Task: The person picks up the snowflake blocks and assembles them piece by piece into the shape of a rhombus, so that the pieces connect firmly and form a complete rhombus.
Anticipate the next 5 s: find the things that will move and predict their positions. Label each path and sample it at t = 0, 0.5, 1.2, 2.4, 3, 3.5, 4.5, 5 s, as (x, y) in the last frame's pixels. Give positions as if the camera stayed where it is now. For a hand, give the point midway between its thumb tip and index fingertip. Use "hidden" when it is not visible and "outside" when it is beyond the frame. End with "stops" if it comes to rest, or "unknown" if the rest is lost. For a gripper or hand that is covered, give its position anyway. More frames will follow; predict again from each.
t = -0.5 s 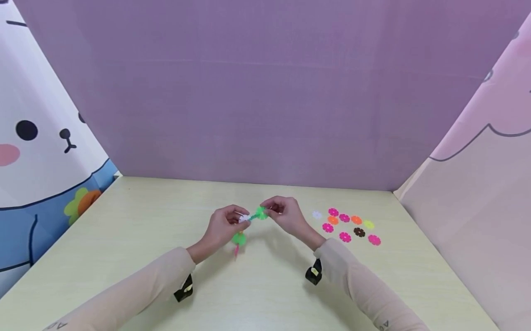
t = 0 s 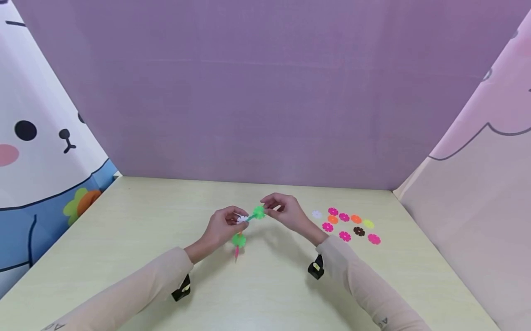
white snowflake block: (317, 214) (316, 213) (316, 213) (309, 208) (288, 199) (269, 200) (263, 204) (263, 207)
right hand: (262, 207) (289, 209) (313, 214) (309, 206) (288, 198) (271, 199) (263, 204) (264, 207)

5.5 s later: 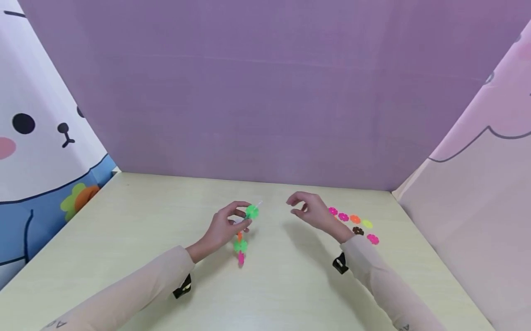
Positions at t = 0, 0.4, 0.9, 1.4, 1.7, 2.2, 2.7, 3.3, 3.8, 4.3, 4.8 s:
pink snowflake block: (327, 226) (327, 226) (327, 226) (328, 226) (324, 221) (304, 204) (282, 198) (271, 197) stops
right hand: (288, 208) (315, 219) (325, 228) (329, 227) (325, 219) (306, 202) (283, 195) (271, 194) stops

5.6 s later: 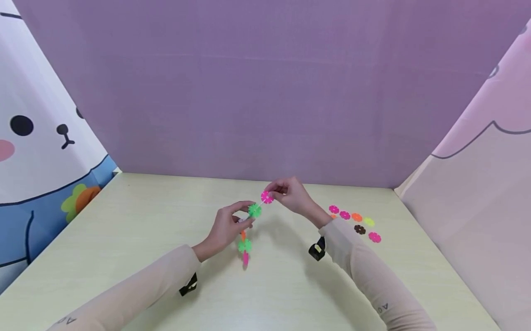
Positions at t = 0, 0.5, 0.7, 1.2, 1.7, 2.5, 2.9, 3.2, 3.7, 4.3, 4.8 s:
white snowflake block: (261, 204) (260, 202) (260, 202) (256, 200) (254, 199) (253, 199) stops
pink snowflake block: (267, 197) (266, 194) (265, 195) (262, 193) (259, 192) (257, 191) (255, 190) (256, 189) (257, 190) (256, 190) (251, 190)
pink snowflake block: (345, 235) (345, 235) (345, 235) (345, 235) (345, 235) (344, 235) (342, 232) (333, 224) (310, 214) (282, 204) (264, 200)
right hand: (267, 195) (267, 192) (279, 195) (318, 216) (339, 232) (343, 234) (343, 229) (335, 223) (311, 214) (284, 204) (268, 201)

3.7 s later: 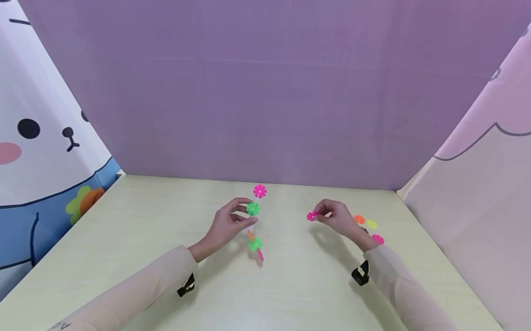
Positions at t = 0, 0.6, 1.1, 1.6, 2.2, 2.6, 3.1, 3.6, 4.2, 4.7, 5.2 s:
multicolored snowflake block chain: (251, 235) (255, 236) (254, 237) (256, 235) (256, 237) (257, 237) (264, 236) (266, 239) (271, 240) stops
green snowflake block: (253, 209) (254, 210) (251, 210) (250, 209) (251, 211) (250, 211) (255, 216) (255, 218) (257, 220) stops
white snowflake block: (256, 200) (256, 201) (252, 200) (251, 200) (251, 202) (250, 203) (252, 205) (250, 208) (251, 210) stops
pink snowflake block: (260, 191) (259, 191) (254, 191) (251, 191) (250, 192) (249, 194) (249, 196) (247, 199) (247, 202) stops
pink snowflake block: (313, 216) (285, 205) (267, 201) (260, 197) (259, 198) (259, 199) (259, 200) (258, 203) stops
left hand: (253, 212) (255, 212) (251, 210) (249, 204) (249, 202) (248, 200) (251, 200) (249, 202) (250, 204) stops
right hand: (314, 216) (287, 206) (271, 202) (263, 199) (260, 199) (260, 200) (260, 202) (257, 206) stops

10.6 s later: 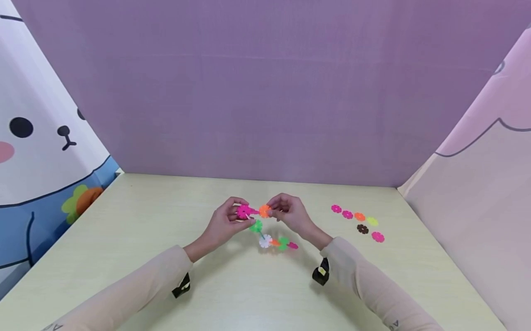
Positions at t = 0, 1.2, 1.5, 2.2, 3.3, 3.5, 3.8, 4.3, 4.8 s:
right hand: (266, 210) (266, 210) (266, 209) (266, 211) (261, 212) (260, 212) (259, 212) (264, 211) (296, 208)

